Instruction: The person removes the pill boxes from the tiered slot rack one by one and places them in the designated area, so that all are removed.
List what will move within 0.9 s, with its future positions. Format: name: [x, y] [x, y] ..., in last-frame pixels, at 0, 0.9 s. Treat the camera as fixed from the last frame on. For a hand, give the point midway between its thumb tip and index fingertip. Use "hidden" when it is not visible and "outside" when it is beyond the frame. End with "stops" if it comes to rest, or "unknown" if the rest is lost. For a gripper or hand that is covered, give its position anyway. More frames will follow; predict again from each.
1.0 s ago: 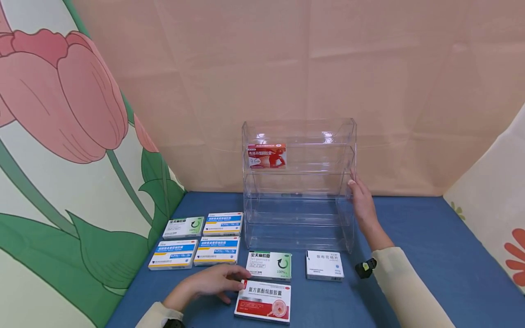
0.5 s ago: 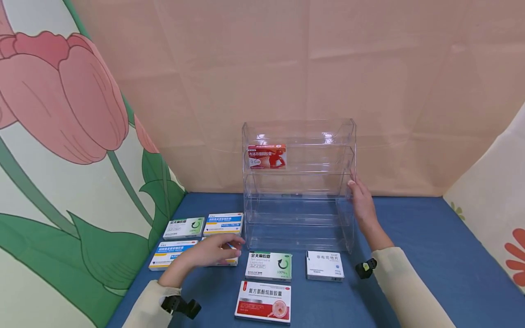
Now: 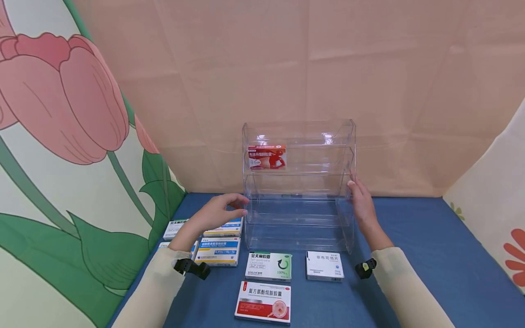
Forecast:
left hand: [245, 208] [251, 150]

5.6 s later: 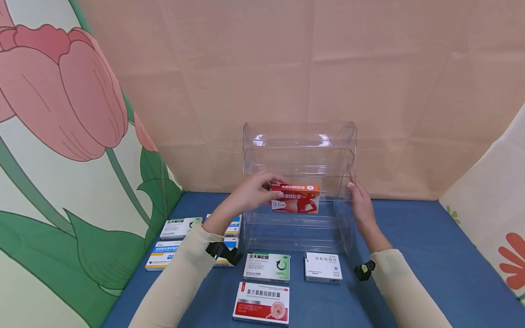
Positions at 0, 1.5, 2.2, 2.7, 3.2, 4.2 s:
red and orange pill box: [295, 199] [303, 240] [312, 259] [318, 277] [322, 294] [325, 304]
left hand: [281, 190] [291, 231] [298, 248] [304, 264] [308, 278] [311, 288]

